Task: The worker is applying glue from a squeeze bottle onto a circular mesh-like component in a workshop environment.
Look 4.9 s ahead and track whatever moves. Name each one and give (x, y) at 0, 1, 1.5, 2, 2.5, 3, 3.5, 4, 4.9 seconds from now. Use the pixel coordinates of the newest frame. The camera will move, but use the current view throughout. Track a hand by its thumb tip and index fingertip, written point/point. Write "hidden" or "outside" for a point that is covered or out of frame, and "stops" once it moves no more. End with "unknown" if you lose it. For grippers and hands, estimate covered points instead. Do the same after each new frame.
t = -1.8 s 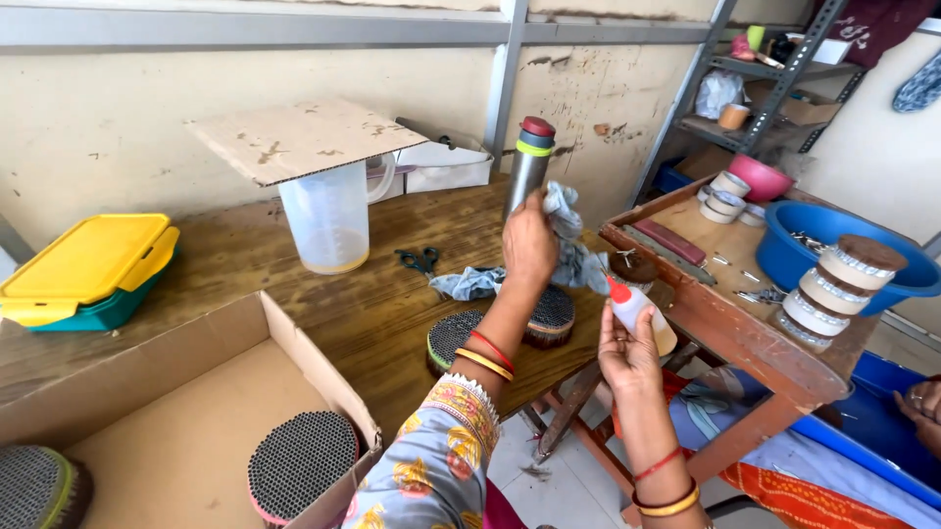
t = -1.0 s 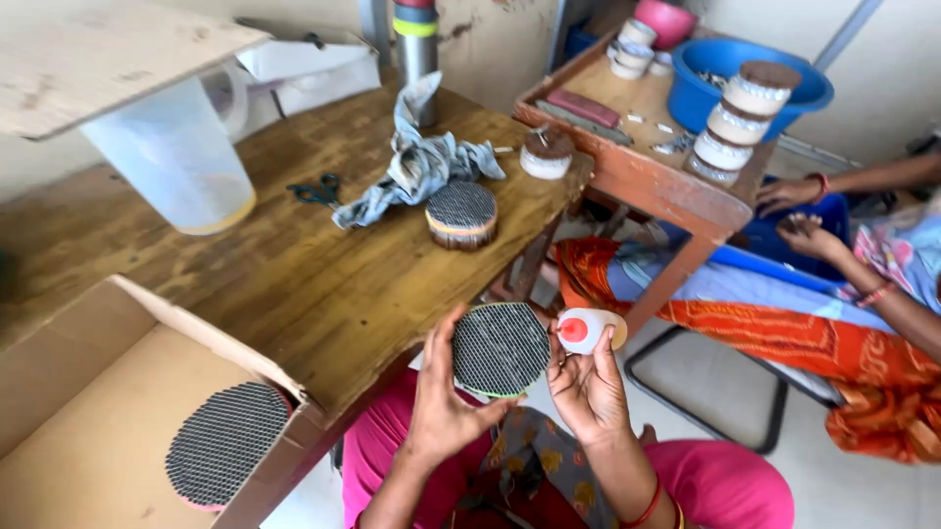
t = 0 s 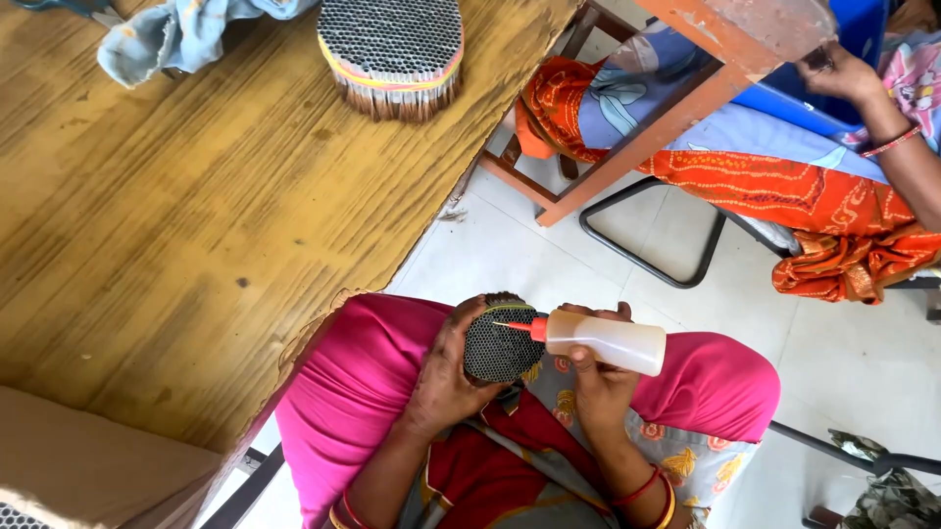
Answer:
squeeze glue bottle with red nozzle: (600, 342) (584, 366) (580, 372) (580, 372) (578, 374) (579, 376) (578, 379) stops
right hand: (570, 344)/(587, 317) (542, 364)/(577, 337) (541, 368)/(576, 344) (542, 369)/(577, 346) (538, 371)/(575, 347) (539, 373)/(574, 350) (541, 375)/(575, 352) (544, 374)/(572, 355) (541, 381)/(577, 360)

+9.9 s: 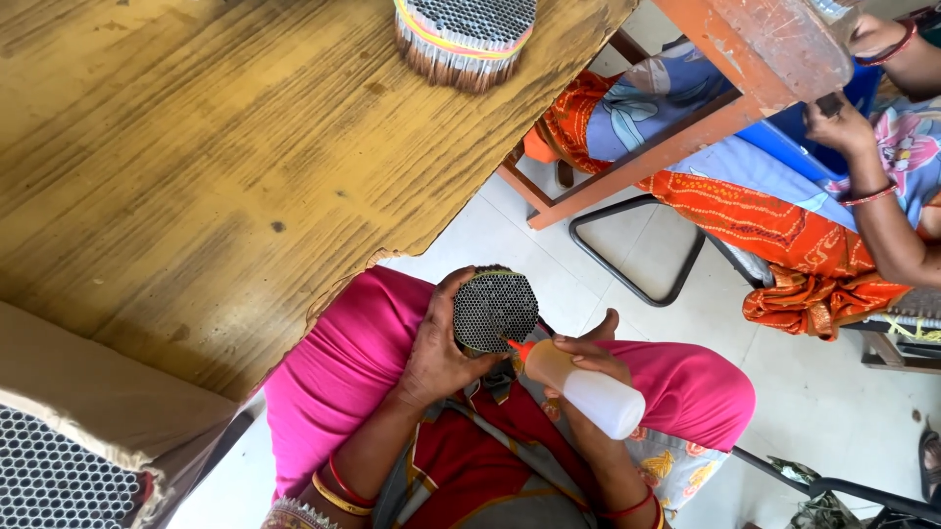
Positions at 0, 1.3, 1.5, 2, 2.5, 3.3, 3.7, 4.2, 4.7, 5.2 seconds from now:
squeeze glue bottle with red nozzle: (584, 386) (590, 396) (589, 392) (589, 394) (591, 398) (576, 341) (567, 342) stops
right hand: (545, 382)/(580, 358) (550, 394)/(587, 366) (549, 392)/(583, 366) (553, 397)/(587, 370) (555, 398)/(589, 371) (536, 344)/(575, 312) (524, 341)/(567, 318) stops

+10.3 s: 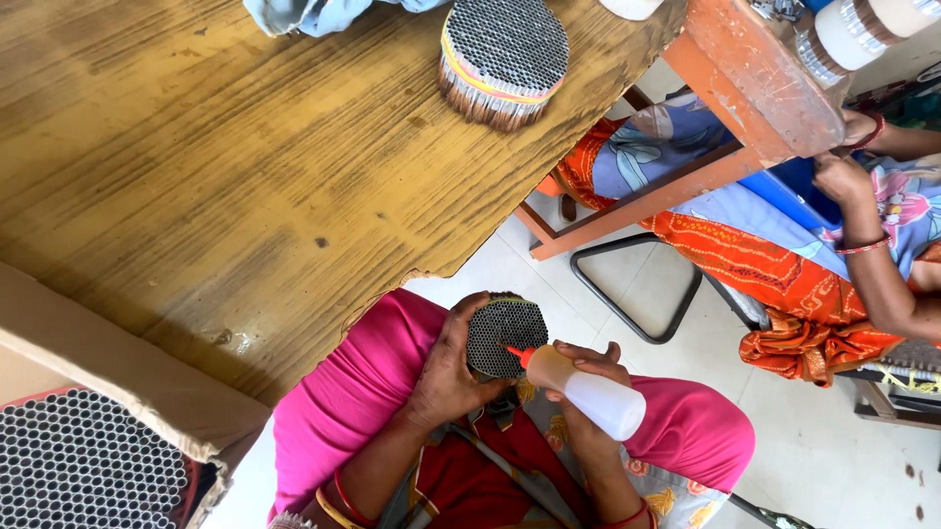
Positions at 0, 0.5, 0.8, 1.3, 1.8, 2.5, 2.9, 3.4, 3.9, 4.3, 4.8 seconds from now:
squeeze glue bottle with red nozzle: (585, 389) (586, 391) (588, 395) (588, 396) (588, 403) (585, 410) (586, 412) stops
right hand: (545, 386)/(582, 366) (545, 391)/(583, 364) (548, 392)/(585, 367) (549, 392)/(586, 369) (548, 400)/(586, 374) (542, 409)/(584, 384) (545, 411)/(584, 384) stops

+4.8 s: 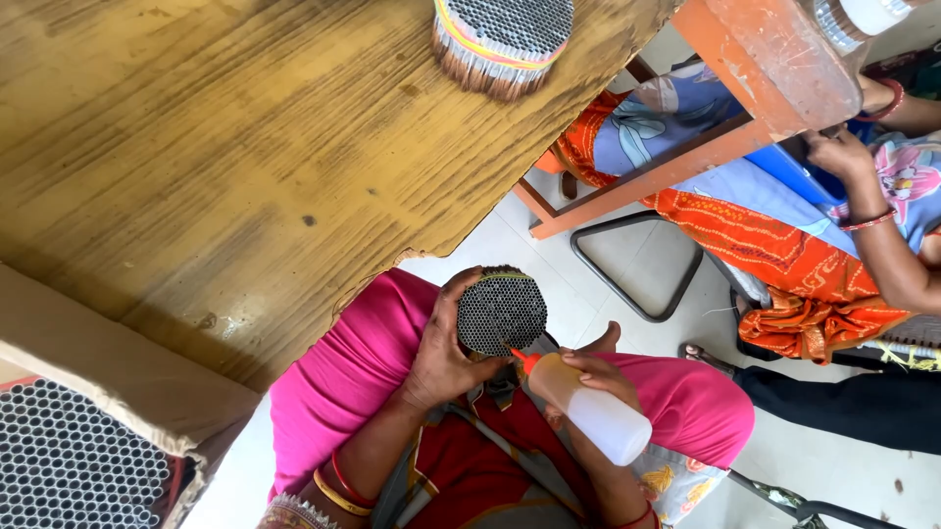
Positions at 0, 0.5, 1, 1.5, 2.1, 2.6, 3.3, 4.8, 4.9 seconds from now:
squeeze glue bottle with red nozzle: (588, 406) (589, 407) (590, 409) (592, 411) (591, 415) (596, 416) (616, 389) (585, 363) (584, 363)
left hand: (511, 361)/(477, 273) (510, 361)/(476, 271) (509, 359)/(474, 269) (508, 356)/(473, 268) (510, 357)/(471, 266) (509, 357)/(470, 266) (511, 371)/(485, 279) (512, 371)/(498, 282) (511, 371)/(498, 283)
right hand: (547, 398)/(585, 378) (550, 402)/(587, 378) (550, 401)/(591, 382) (548, 400)/(592, 381) (548, 403)/(588, 384) (552, 402)/(598, 387) (576, 385)/(616, 358) (545, 356)/(587, 336) (542, 357)/(584, 336)

